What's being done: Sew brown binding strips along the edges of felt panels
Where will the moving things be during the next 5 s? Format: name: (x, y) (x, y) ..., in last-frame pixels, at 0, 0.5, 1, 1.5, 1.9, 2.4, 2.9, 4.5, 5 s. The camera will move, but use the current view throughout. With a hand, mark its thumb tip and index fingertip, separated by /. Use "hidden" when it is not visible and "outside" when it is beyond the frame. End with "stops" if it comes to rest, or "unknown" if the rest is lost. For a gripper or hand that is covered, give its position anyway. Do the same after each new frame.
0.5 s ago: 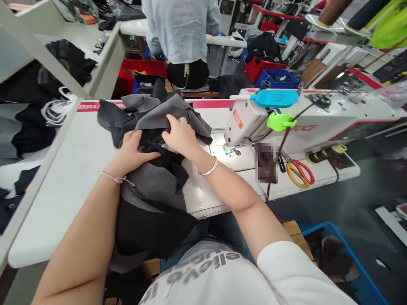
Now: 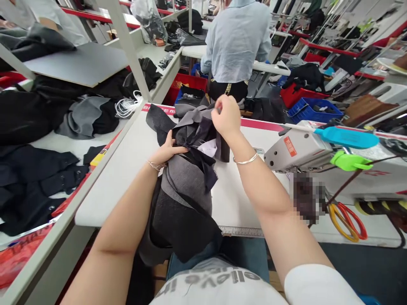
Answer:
navy fabric tie strip: (202, 163) (202, 163) (198, 154) (197, 158) (192, 153) (193, 151) (195, 154) hidden (224, 165)
left hand: (187, 148)/(171, 129) (190, 151)/(189, 132) (191, 152)/(189, 145) (187, 156)/(190, 152) (185, 148)/(180, 150) (183, 137)/(181, 145) (188, 143)/(186, 145) unknown
right hand: (212, 110)/(210, 102) (217, 123)/(214, 102) (199, 154)/(196, 153) (205, 164)/(202, 165) (202, 163)/(192, 148) (207, 151)/(203, 154) (206, 145)/(207, 156) (315, 218)/(323, 206) (278, 212)/(275, 203)

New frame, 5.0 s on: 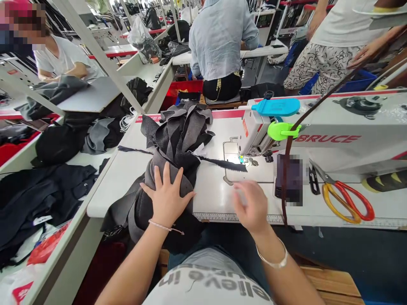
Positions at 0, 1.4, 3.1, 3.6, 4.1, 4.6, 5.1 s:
bundle of grey and black felt panels: (167, 169) (148, 174) (148, 174) (148, 174) (153, 159) (156, 164) (156, 164)
navy fabric tie strip: (191, 156) (213, 196) hidden hidden (187, 155) (227, 155) (227, 155)
white paper slip: hidden (225, 214) (214, 189) (192, 155) (205, 186) (206, 179) (204, 182)
left hand: (192, 188)/(183, 169) (210, 194)/(200, 196) (201, 185)/(195, 161) (169, 99)/(184, 110) (195, 136)/(187, 137) (222, 198)/(218, 181) (222, 202)/(219, 185)
right hand: (237, 192)/(234, 184) (244, 204)/(237, 201) (226, 188)/(223, 166) (208, 167)/(202, 132) (217, 196)/(217, 174) outside outside

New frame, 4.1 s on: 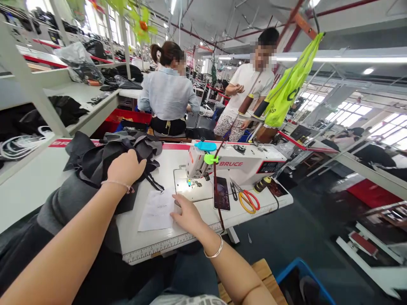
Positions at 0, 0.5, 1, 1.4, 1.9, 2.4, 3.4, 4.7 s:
bundle of grey and black felt panels: (86, 191) (85, 204) stops
navy fabric tie strip: (148, 175) (140, 162) stops
purple notepad: hidden hidden hidden hidden hidden (211, 188) (188, 214) (180, 213)
left hand: (149, 161)/(140, 162) (174, 218)/(169, 203) (174, 222)/(171, 206) (194, 209)/(195, 200) (207, 190)/(212, 181) (204, 197)/(205, 196) (155, 235)/(155, 219) (150, 279)/(157, 269)
right hand: (170, 216)/(169, 195) (269, 195)/(267, 195) (273, 192)/(272, 192) (220, 204)/(233, 190) (215, 202)/(233, 193) (217, 201)/(236, 196) (224, 204)/(231, 194) (180, 207)/(182, 198)

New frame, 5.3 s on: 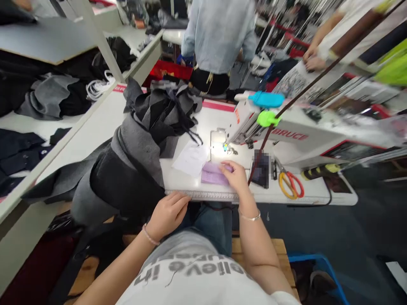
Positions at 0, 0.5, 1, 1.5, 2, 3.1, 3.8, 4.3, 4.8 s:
bundle of grey and black felt panels: (134, 148) (134, 148) (137, 159) (132, 173) (129, 156) (127, 168) (132, 165) (131, 159) (136, 157)
small dark drawer: hidden hidden hidden hidden hidden hidden (85, 233) (91, 226) (91, 226)
left hand: (186, 204)/(192, 201) (198, 190)/(204, 189) unknown
right hand: (218, 167)/(219, 165) (218, 173)/(217, 173) (164, 222)/(165, 207) (118, 243)/(126, 218) (134, 204)/(127, 204) (133, 201)/(121, 203) (144, 198)/(131, 208) (145, 198)/(130, 209) (152, 195)/(142, 199)

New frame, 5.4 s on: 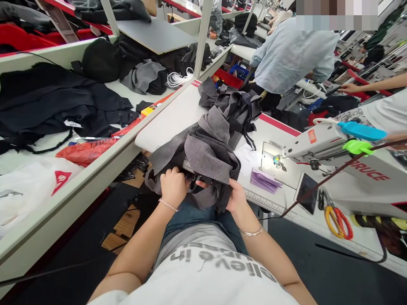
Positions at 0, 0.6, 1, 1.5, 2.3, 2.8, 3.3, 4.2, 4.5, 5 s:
bundle of grey and black felt panels: (213, 142) (214, 141) (212, 139) (214, 139) (219, 138) (237, 139) stops
clear pen with black grip: hidden (187, 193) (194, 195) (198, 206) (252, 199) (284, 195) (272, 203) (325, 232) stops
left hand: (185, 180)/(181, 183) (179, 201)/(174, 205) (188, 202)/(185, 206) (186, 184)/(186, 190) unknown
right hand: (223, 178)/(218, 180) (222, 177)/(214, 179) (217, 180)/(213, 180) (218, 183)/(213, 183) (218, 203)/(217, 186) (284, 202)/(286, 190) (276, 206)/(268, 199) (359, 232)/(356, 236) (356, 232)/(358, 234) (354, 231)/(353, 233)

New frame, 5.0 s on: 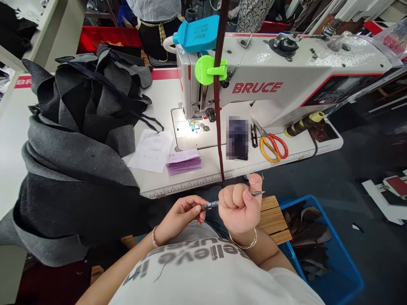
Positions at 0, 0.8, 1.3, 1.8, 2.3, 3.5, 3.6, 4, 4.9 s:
purple notepad: (183, 162) (183, 162) (183, 162) (183, 162) (183, 162) (184, 155) (185, 155) (185, 154) (190, 155)
clear pen with black grip: (232, 200) (224, 191) (217, 187) (220, 182) (242, 206) (201, 172) (201, 171) (203, 168) (213, 151)
left hand: (203, 206)/(208, 206) (208, 211)/(211, 208) (205, 212)/(208, 212) (191, 198)/(197, 192) (174, 179)/(180, 176) (177, 166)/(183, 152) (177, 167)/(183, 151) (177, 166)/(181, 149) (184, 161)/(180, 147)
right hand: (245, 188)/(250, 186) (239, 181)/(225, 183) (226, 183)/(210, 180) (223, 179)/(223, 160) (237, 213)/(219, 179) (189, 169)/(190, 165) (188, 169)/(191, 163) (187, 170)/(191, 160) (187, 151)/(191, 157)

